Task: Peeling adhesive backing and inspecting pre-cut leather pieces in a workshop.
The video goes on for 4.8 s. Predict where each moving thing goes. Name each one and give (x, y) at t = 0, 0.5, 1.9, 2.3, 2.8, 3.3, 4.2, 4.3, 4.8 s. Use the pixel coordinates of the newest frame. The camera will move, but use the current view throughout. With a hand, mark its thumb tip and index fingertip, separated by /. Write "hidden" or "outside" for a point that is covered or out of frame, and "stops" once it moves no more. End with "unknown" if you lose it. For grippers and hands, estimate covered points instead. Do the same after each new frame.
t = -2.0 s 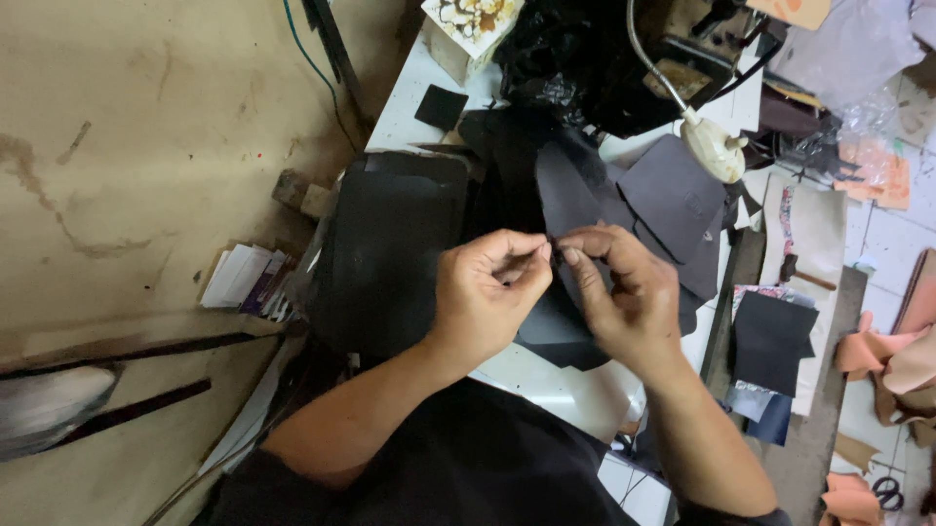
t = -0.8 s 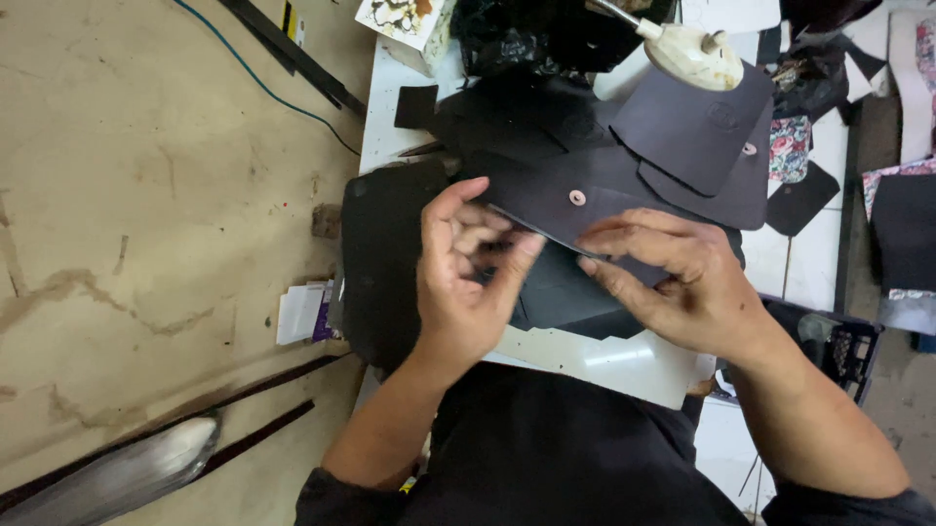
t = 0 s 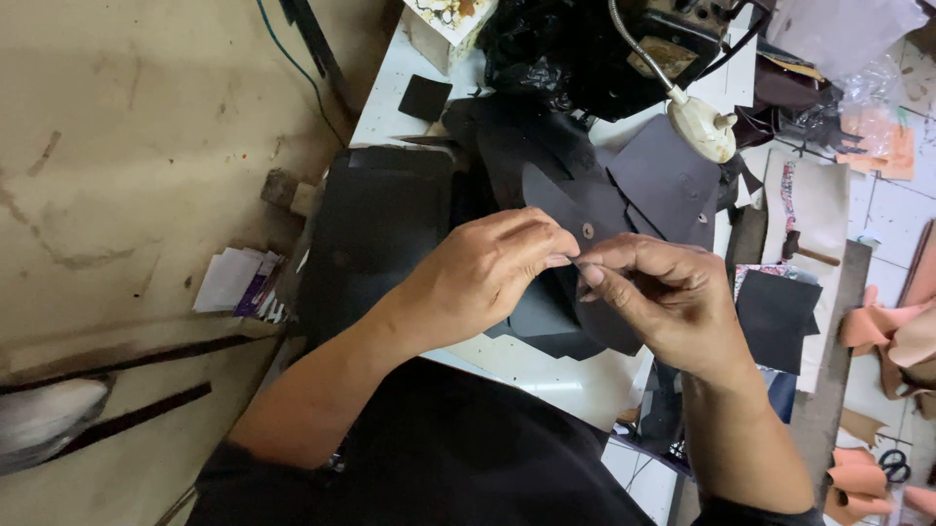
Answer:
black leather piece with metal snap and green inner layer: (582, 241) (580, 220) (587, 229) (586, 230) (576, 235) (567, 227) (559, 241) (573, 253) (588, 256)
left hand: (562, 249)/(576, 256) (546, 247)/(552, 235) (566, 254)/(561, 227) (571, 263)/(569, 236) (556, 271)/(555, 262) (544, 264)/(546, 260) (524, 251)/(525, 220) (534, 257)/(543, 210) (549, 268)/(557, 227)
right hand: (583, 278)/(577, 271) (573, 254)/(568, 250) (576, 268)/(576, 245) (579, 265)/(579, 252) (570, 263)/(560, 263) (561, 257)/(548, 257) (552, 259)/(546, 244) (554, 246)/(552, 232) (556, 252)/(552, 248)

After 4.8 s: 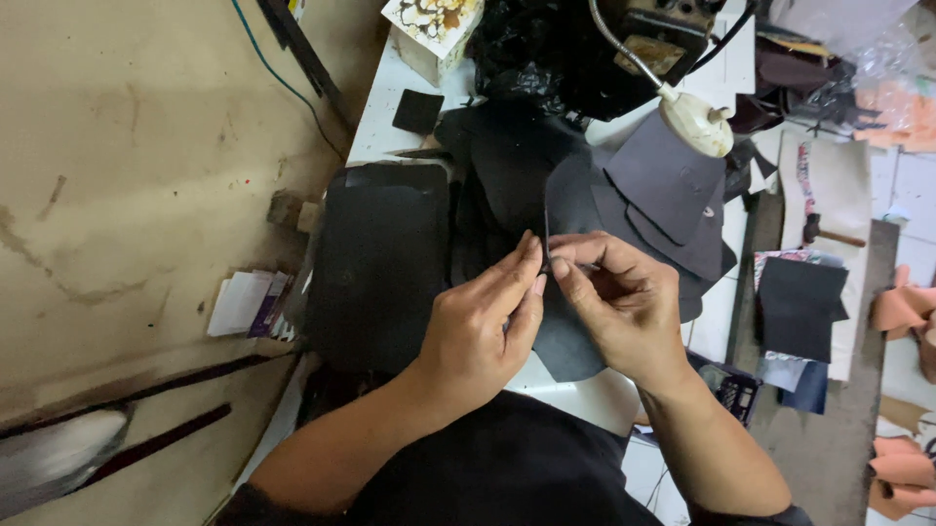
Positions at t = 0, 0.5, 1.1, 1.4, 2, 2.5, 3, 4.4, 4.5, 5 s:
black leather piece with metal snap and green inner layer: (582, 266) (592, 275) (598, 283) (599, 282) (602, 279) (591, 281) (582, 284) (612, 284) stops
left hand: (543, 281)/(548, 240) (522, 282)/(526, 290) (527, 275)/(543, 273) (533, 281)/(547, 266) (542, 278)/(551, 260) (550, 274)/(552, 259) (537, 271)/(540, 260) (530, 280)/(536, 277) stops
right hand: (550, 263)/(546, 259) (541, 276)/(535, 274) (554, 281)/(550, 268) (558, 270)/(550, 260) (561, 277)/(558, 265) (566, 271)/(557, 265) (562, 264)/(557, 259) (548, 277)/(541, 277) stops

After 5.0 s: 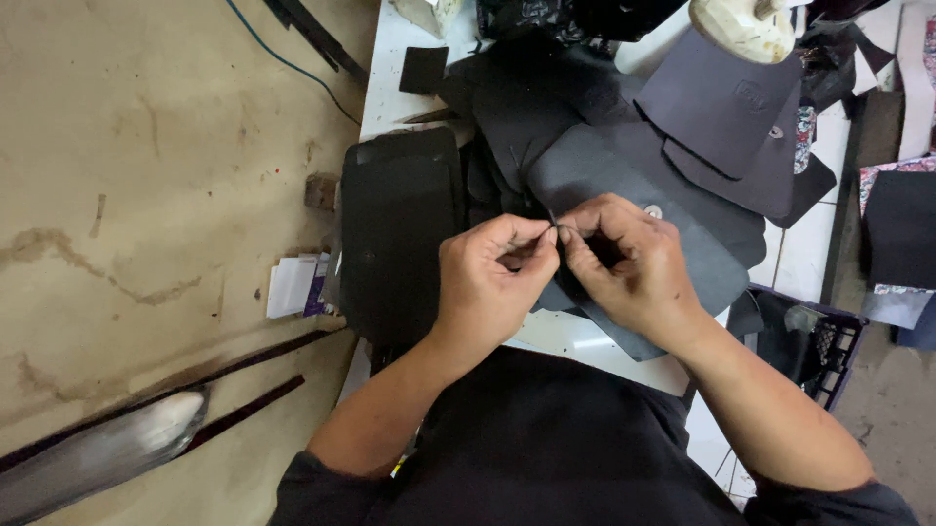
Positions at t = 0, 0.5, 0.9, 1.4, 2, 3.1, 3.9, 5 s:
black leather piece with metal snap and green inner layer: (635, 237) (627, 237) (625, 236) (620, 238) (614, 238) (597, 252) stops
left hand: (551, 235)/(552, 230) (538, 237)/(541, 228) (532, 246)/(537, 239) (532, 244)/(534, 239) (528, 241)/(533, 236) (523, 233)/(527, 229) (526, 229)/(528, 228) (517, 228)/(523, 223)
right hand: (564, 228)/(560, 233) (557, 232)/(550, 235) (549, 241)/(545, 243) (549, 238)/(549, 242) (549, 233)/(547, 236) (541, 223)/(541, 223) (536, 224)/(541, 228) (539, 222)/(535, 221)

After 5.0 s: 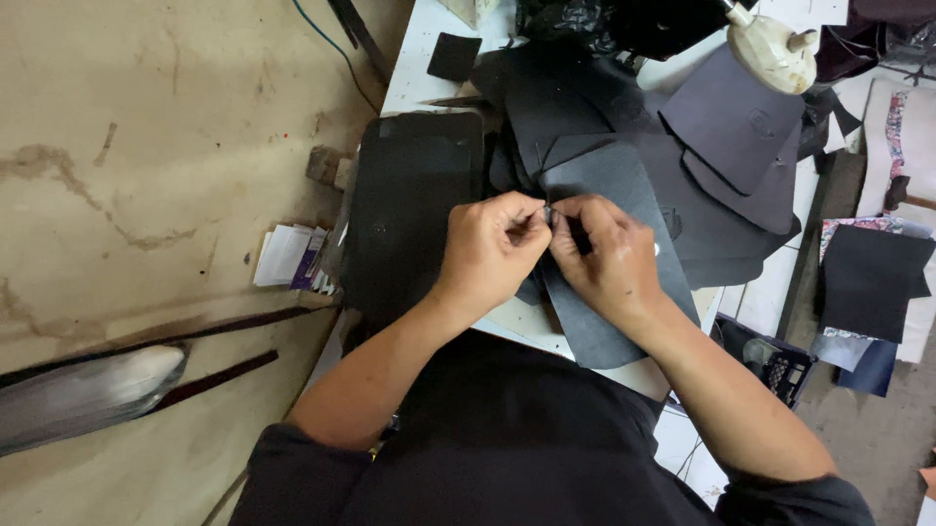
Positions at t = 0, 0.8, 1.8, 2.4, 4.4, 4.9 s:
black leather piece with metal snap and green inner layer: (614, 254) (612, 255) (608, 258) (635, 272) hidden (685, 318)
left hand: (537, 216)/(542, 213) (545, 214)/(548, 212) (548, 210)/(551, 207) (584, 228)/(592, 228) unknown
right hand: (559, 213)/(555, 212) (563, 215)/(558, 213) (567, 214)/(562, 209) (598, 221)/(593, 232) (562, 328)/(555, 294) (695, 404)/(707, 406)

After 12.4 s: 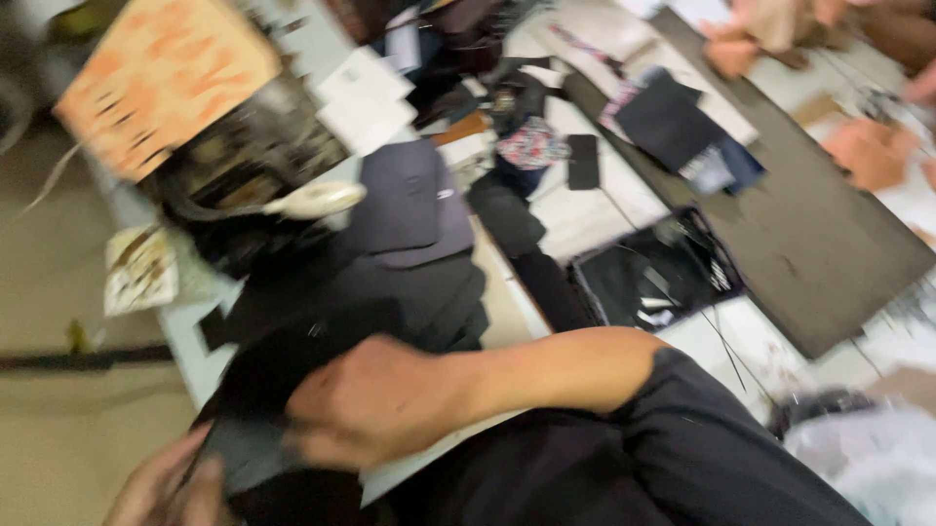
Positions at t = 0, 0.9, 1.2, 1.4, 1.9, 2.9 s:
black leather piece with metal snap and green inner layer: (278, 416) (262, 419) (282, 418) (279, 419) (303, 407) (290, 427)
left hand: (219, 461)/(215, 420) (235, 418)/(249, 379) (232, 422)/(241, 376) (253, 418)/(249, 369) (245, 435)/(241, 379) (221, 457)/(248, 407)
right hand: (296, 452)/(324, 426) (237, 402)/(268, 404) (264, 360)/(279, 369) (246, 418)/(237, 365) (293, 317)/(310, 330) (313, 406)/(293, 337)

